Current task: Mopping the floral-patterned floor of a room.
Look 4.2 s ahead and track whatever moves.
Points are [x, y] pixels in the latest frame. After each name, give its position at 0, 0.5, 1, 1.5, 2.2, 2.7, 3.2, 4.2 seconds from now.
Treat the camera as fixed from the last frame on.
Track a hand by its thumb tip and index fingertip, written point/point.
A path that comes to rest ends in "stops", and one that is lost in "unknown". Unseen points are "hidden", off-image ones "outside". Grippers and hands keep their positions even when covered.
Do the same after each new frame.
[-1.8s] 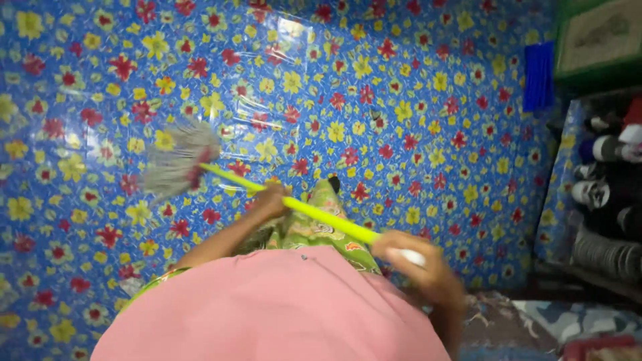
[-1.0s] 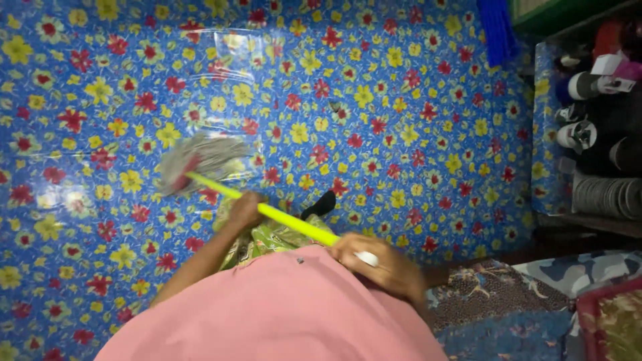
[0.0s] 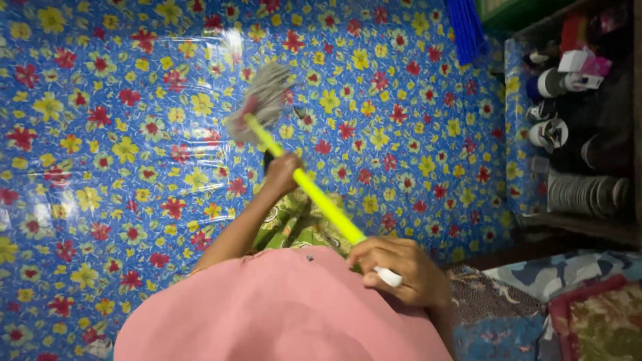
string mop with yellow handle: [277, 151] [277, 153] [316, 98] [228, 127] [275, 122] [205, 218] [267, 160] [221, 157]
left hand: [301, 174]/[300, 171] [307, 178]/[308, 169] [335, 128]/[340, 117] [261, 145]/[259, 140] [310, 145]/[312, 140] [250, 212]/[248, 206] [319, 156]/[320, 154] [281, 155]/[283, 149]
right hand: [363, 279]/[365, 275] [413, 220]/[402, 225] [407, 220]/[405, 227] [349, 194]/[347, 203] [400, 215]/[397, 223] [313, 226]/[307, 228] [399, 216]/[403, 225] [285, 255]/[285, 263]

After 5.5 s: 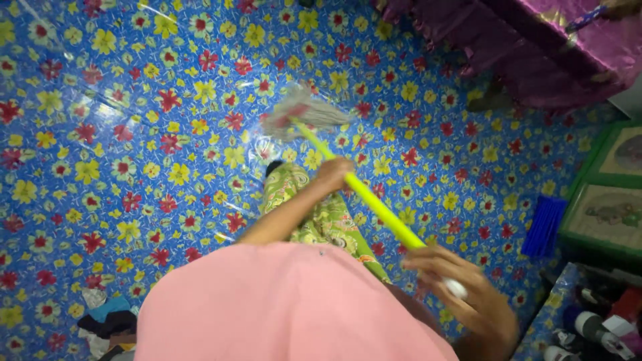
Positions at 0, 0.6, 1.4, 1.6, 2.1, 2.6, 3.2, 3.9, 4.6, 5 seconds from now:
string mop with yellow handle: [329, 155] [326, 144] [235, 126] [302, 125] [374, 128] [245, 176] [353, 177] [279, 220] [222, 231] [323, 245]
left hand: [349, 181]/[350, 177] [341, 166]/[351, 154] [257, 149]/[257, 142] [318, 144]/[318, 150] [381, 155]/[384, 153] [265, 189]/[268, 181] [374, 191]/[377, 190] [308, 239]/[313, 240] [247, 234]/[249, 244] [339, 261]/[334, 266]
right hand: [429, 279]/[402, 268] [441, 256]/[423, 239] [325, 213]/[310, 206] [402, 230]/[385, 219] [439, 264]/[422, 246] [344, 258]/[325, 252] [440, 308]/[426, 286] [387, 339]/[372, 316] [300, 319]/[287, 309] outside

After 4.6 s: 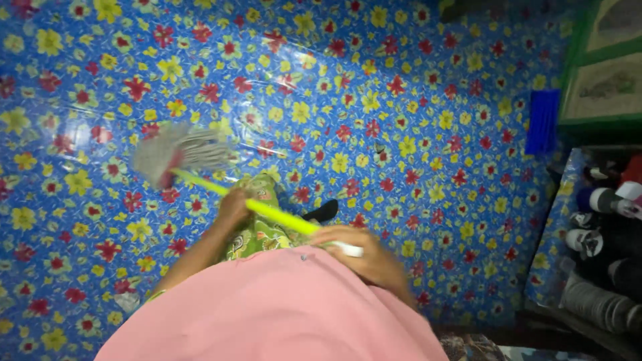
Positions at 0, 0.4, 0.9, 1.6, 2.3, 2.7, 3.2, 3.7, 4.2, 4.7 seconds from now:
string mop with yellow handle: [225, 192] [332, 181] [379, 182] [324, 182] [200, 196] [302, 156] [246, 156] [281, 132] [290, 122] [270, 101]
left hand: [253, 194]/[258, 204] [352, 199]/[348, 205] [395, 206]/[392, 210] [351, 195]/[351, 200] [234, 204]/[236, 202] [330, 172]/[332, 173] [282, 162]/[283, 167] [316, 144]/[316, 147] [319, 143]/[319, 146] [299, 118]/[301, 121]
right hand: [326, 248]/[312, 243] [474, 275]/[460, 262] [526, 305]/[504, 289] [470, 268]/[447, 258] [297, 253]/[284, 252] [408, 256]/[388, 240] [346, 243]/[324, 243] [406, 222]/[384, 209] [407, 228]/[382, 226] [390, 194]/[372, 188]

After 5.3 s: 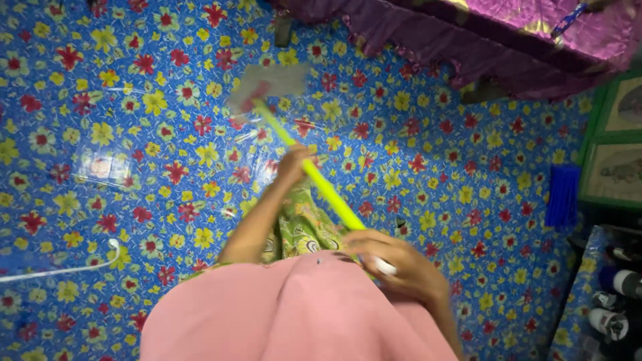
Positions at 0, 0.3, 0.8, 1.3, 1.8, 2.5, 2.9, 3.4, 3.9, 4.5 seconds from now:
string mop with yellow handle: [290, 142] [256, 152] [427, 153] [295, 174] [410, 166] [263, 201] [374, 193] [324, 200] [417, 210] [371, 200]
left hand: [312, 150]/[311, 150] [276, 168]/[275, 164] [422, 180]/[424, 177] [300, 190]/[300, 190] [413, 191]/[416, 191] [282, 214]/[282, 213] [389, 213]/[389, 215] [331, 221]/[333, 219] [418, 231]/[417, 236] [369, 214]/[370, 212]
right hand: [362, 257]/[343, 253] [346, 241]/[330, 238] [482, 281]/[461, 265] [404, 247]/[391, 248] [530, 279]/[499, 263] [371, 261]/[354, 264] [484, 289]/[462, 271] [443, 279]/[421, 274] [567, 340]/[540, 324] [491, 308]/[471, 294]

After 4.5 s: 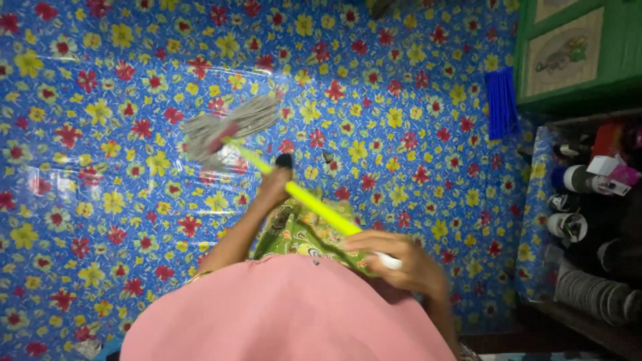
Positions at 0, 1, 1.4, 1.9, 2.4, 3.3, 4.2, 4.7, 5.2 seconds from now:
string mop with yellow handle: [266, 168] [313, 103] [283, 124] [415, 131] [264, 186] [281, 232] [331, 220] [238, 265] [347, 232]
left hand: [290, 183]/[290, 181] [330, 130]/[330, 130] [298, 143]/[295, 142] [411, 159]/[413, 157] [282, 203]/[279, 202] [315, 239]/[316, 239] [362, 231]/[360, 224] [269, 262]/[266, 259] [382, 232]/[382, 229]
right hand: [366, 258]/[343, 248] [390, 233]/[369, 218] [393, 216]/[375, 205] [465, 272]/[454, 246] [377, 267]/[358, 260] [399, 337]/[379, 324] outside [341, 331]/[326, 324] outside/[427, 359]

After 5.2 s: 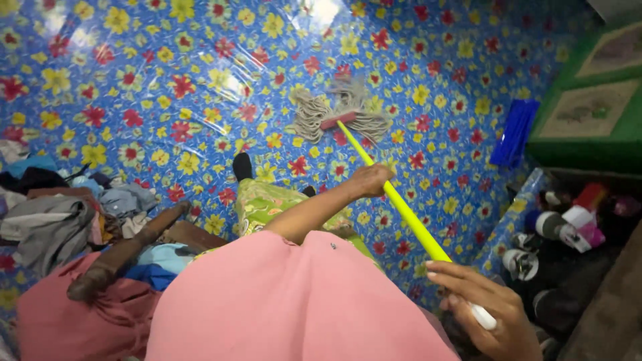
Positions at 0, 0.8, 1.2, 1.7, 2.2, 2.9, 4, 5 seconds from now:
string mop with yellow handle: [369, 161] [271, 151] [295, 143] [219, 144] [331, 105] [277, 93] [303, 57] [293, 25]
left hand: [384, 187]/[386, 185] [312, 163]/[312, 169] [330, 163]/[330, 162] [257, 159]/[258, 148] [362, 132]/[361, 131] [308, 122]/[310, 120] [327, 105]/[333, 91] [319, 56]/[314, 56]
right hand: [453, 296]/[429, 278] [383, 248]/[361, 236] [392, 252]/[371, 246] [336, 204]/[316, 206] [411, 227]/[382, 219] [407, 190]/[381, 179] [384, 193]/[363, 178] [363, 163]/[346, 142]

